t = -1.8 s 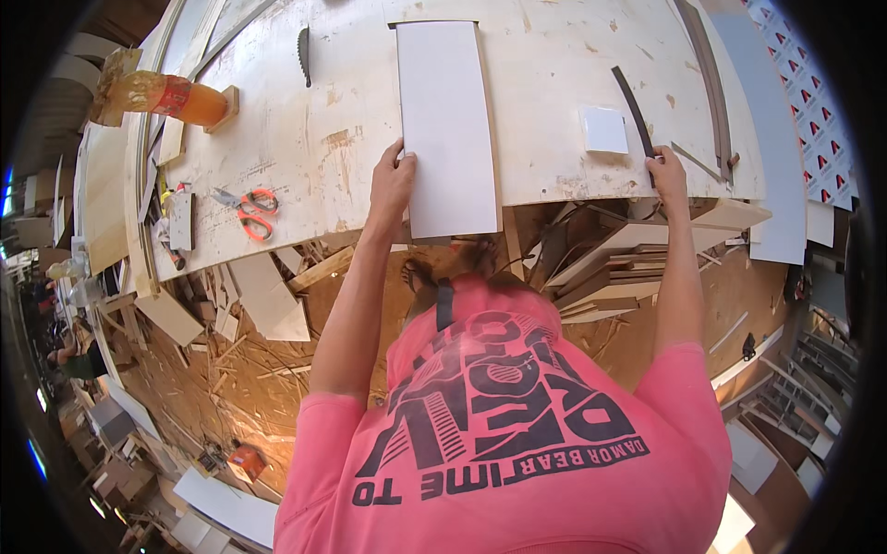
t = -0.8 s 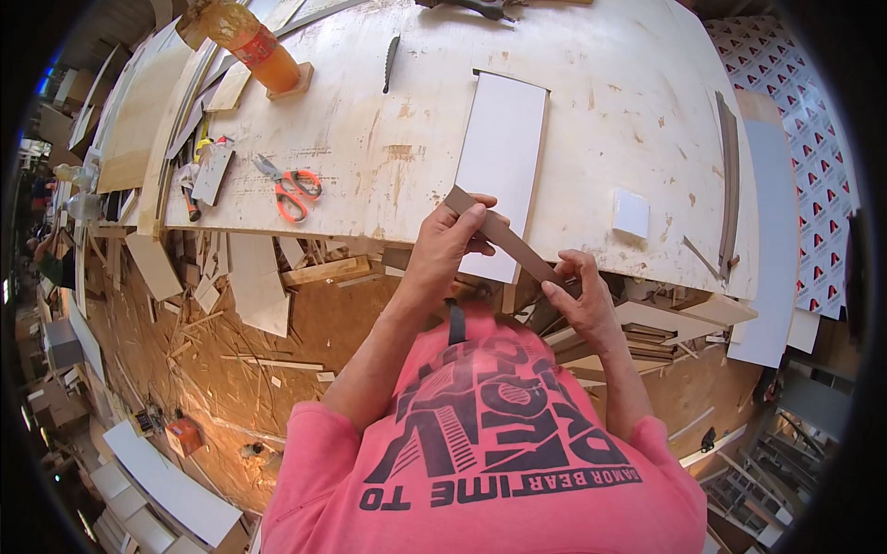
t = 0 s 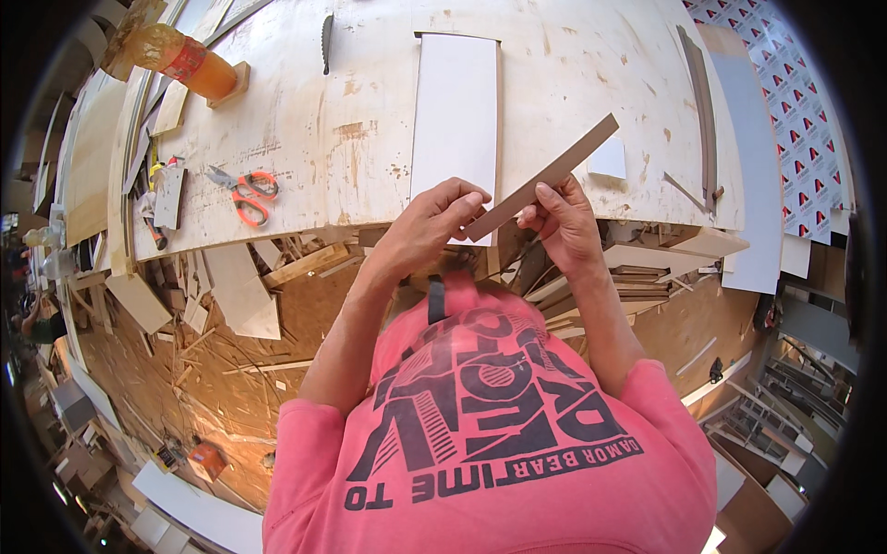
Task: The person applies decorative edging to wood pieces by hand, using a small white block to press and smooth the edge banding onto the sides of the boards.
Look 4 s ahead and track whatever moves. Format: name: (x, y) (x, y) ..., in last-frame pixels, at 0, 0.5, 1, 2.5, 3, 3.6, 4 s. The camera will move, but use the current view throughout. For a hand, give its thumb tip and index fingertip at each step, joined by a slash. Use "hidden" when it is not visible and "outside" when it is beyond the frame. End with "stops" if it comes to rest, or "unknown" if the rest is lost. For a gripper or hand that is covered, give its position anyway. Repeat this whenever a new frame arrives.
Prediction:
white laminated board: (456, 127) (456, 127) (460, 131) (481, 108) stops
short brown edge banding strip: (543, 179) (501, 260) (499, 227) (498, 206) (512, 201) (514, 196) (517, 197)
left hand: (478, 199)/(484, 201) (468, 260)/(471, 257) (407, 234)/(397, 218) (429, 174)/(438, 150) (449, 180)/(443, 142) (463, 192)/(441, 143) (454, 192)/(432, 145)
right hand: (541, 188)/(541, 179) (535, 253)/(534, 221) (506, 242)/(507, 237) (535, 225)/(500, 196) (532, 215)/(509, 177) (528, 206)/(535, 185) (586, 211)/(585, 184)

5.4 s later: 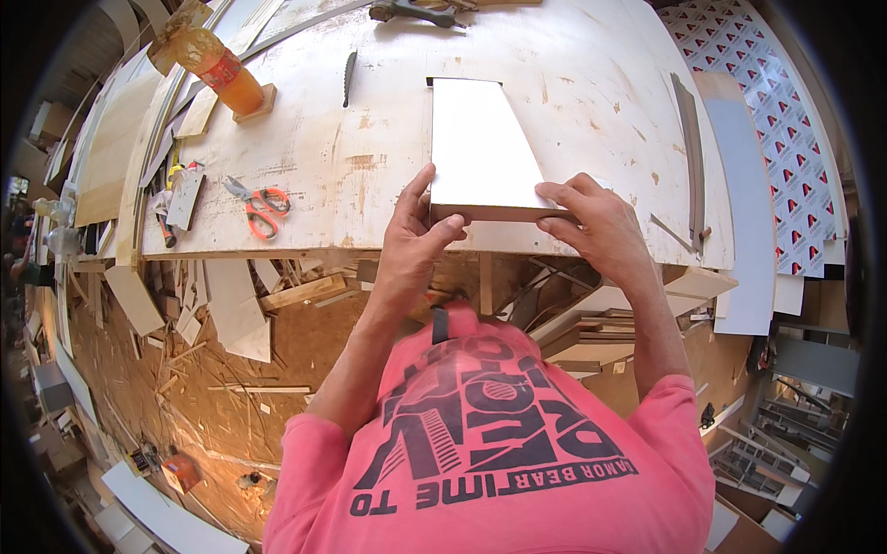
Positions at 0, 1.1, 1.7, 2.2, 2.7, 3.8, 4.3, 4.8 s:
white laminated board: (481, 143) (490, 171) (485, 189) stops
small white block: hidden (595, 196) (632, 252) (528, 298) (466, 316) (509, 304) (473, 321) (458, 326)
left hand: (459, 218)/(436, 171) (453, 262)/(450, 240) (447, 277)/(448, 263) (517, 206)/(531, 181) unknown
right hand: (548, 223)/(546, 195) (591, 198)/(601, 181) (644, 255)/(638, 240) (539, 299)/(535, 290) (467, 316)/(472, 305) (515, 304)/(517, 295) (479, 322)/(486, 309) (466, 328)/(469, 316)

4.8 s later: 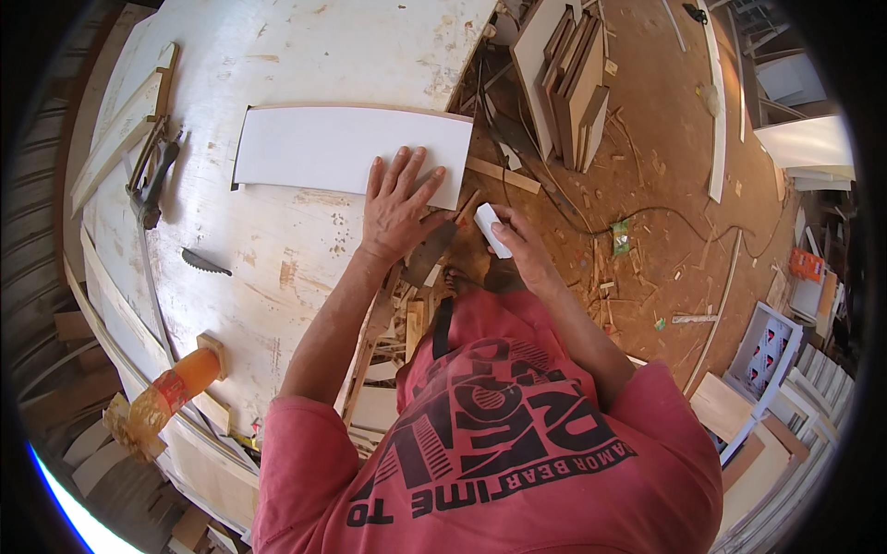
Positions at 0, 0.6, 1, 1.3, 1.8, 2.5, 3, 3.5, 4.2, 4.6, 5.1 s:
white laminated board: (352, 151) (352, 151) (352, 151) (352, 151) (352, 151) (352, 151) (326, 156) (330, 183) (352, 218) (356, 207) (356, 207)
small white block: (492, 230) (482, 186) (483, 200) (454, 72) (429, 19) stops
left hand: (446, 216)/(444, 169) (442, 214)/(439, 167) (443, 215)/(440, 170) (454, 197)/(438, 170) (476, 133)/(457, 114) (473, 134)/(464, 122) (432, 160)/(392, 144) (387, 220)/(356, 215) (281, 448)/(276, 445) (291, 484)/(292, 484) (287, 474)/(287, 476)
right hand: (496, 225)/(487, 213) (486, 179)/(478, 167) (486, 188)/(477, 179) (449, 78)/(457, 58) (486, 111)/(470, 105) (482, 109)/(485, 105) (488, 106)/(485, 110) (441, 173)/(427, 166) (402, 252)/(402, 250) (430, 214)/(439, 222) (469, 244)/(486, 233)

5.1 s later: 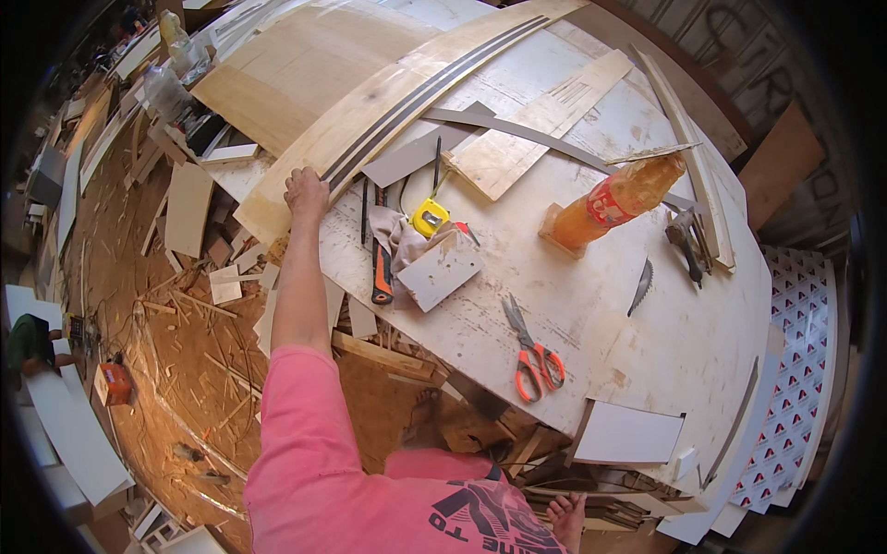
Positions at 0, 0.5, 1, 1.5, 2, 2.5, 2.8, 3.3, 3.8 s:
long brown edge banding strip: (427, 94) (427, 94) (402, 119) (400, 118) (423, 93) (403, 109) (407, 110) (406, 106) (427, 37)
left hand: (321, 183)/(313, 177) (321, 180)/(313, 173) (300, 229)/(294, 221) (297, 227)/(291, 223) (299, 200)/(292, 197) (286, 201)/(285, 198) (298, 223)/(293, 217) (292, 213)/(291, 205) (279, 46)/(277, 34)
right hand: (588, 494)/(570, 493) (586, 481)/(574, 479) (581, 484)/(572, 485) (573, 485)/(566, 483) (568, 480)/(561, 478) (555, 486)/(550, 485) (566, 493)/(563, 490) (563, 480)/(560, 478) (556, 480)/(553, 477)

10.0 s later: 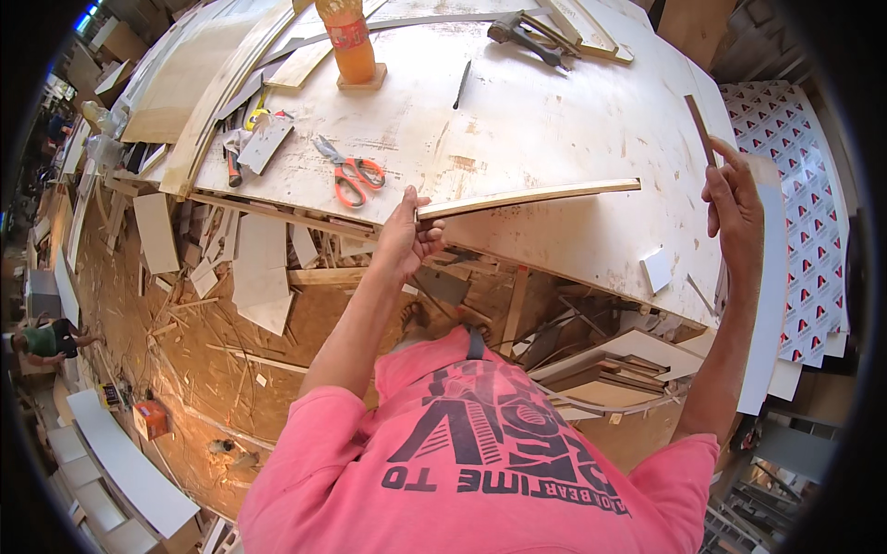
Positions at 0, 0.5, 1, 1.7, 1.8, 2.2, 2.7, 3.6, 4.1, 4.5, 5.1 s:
white laminated board: (529, 198) (492, 192) (490, 194) (491, 190) (492, 191) (492, 191) (489, 183) (493, 184) (507, 186) stops
long brown edge banding strip: (721, 284) (644, 222) (614, 188) (619, 177) (629, 174) (632, 176) (633, 175) (641, 172) (649, 184) (659, 169) (641, 157)
left hand: (406, 189)/(426, 204) (394, 183)/(421, 200) (392, 184)/(418, 197) (388, 186)/(419, 201) (388, 185)/(418, 200) (389, 185)/(417, 200) (410, 192)/(397, 184) (398, 193)/(396, 188) stops
right hand: (710, 171)/(704, 142) (493, 193)/(475, 174) (464, 198)/(445, 188) (454, 193)/(436, 187) (454, 194)/(436, 188) (454, 194)/(430, 186) (453, 193)/(436, 188) (488, 184)/(468, 171) (509, 181)/(495, 171) (544, 176)/(529, 169) (539, 180)/(524, 171)

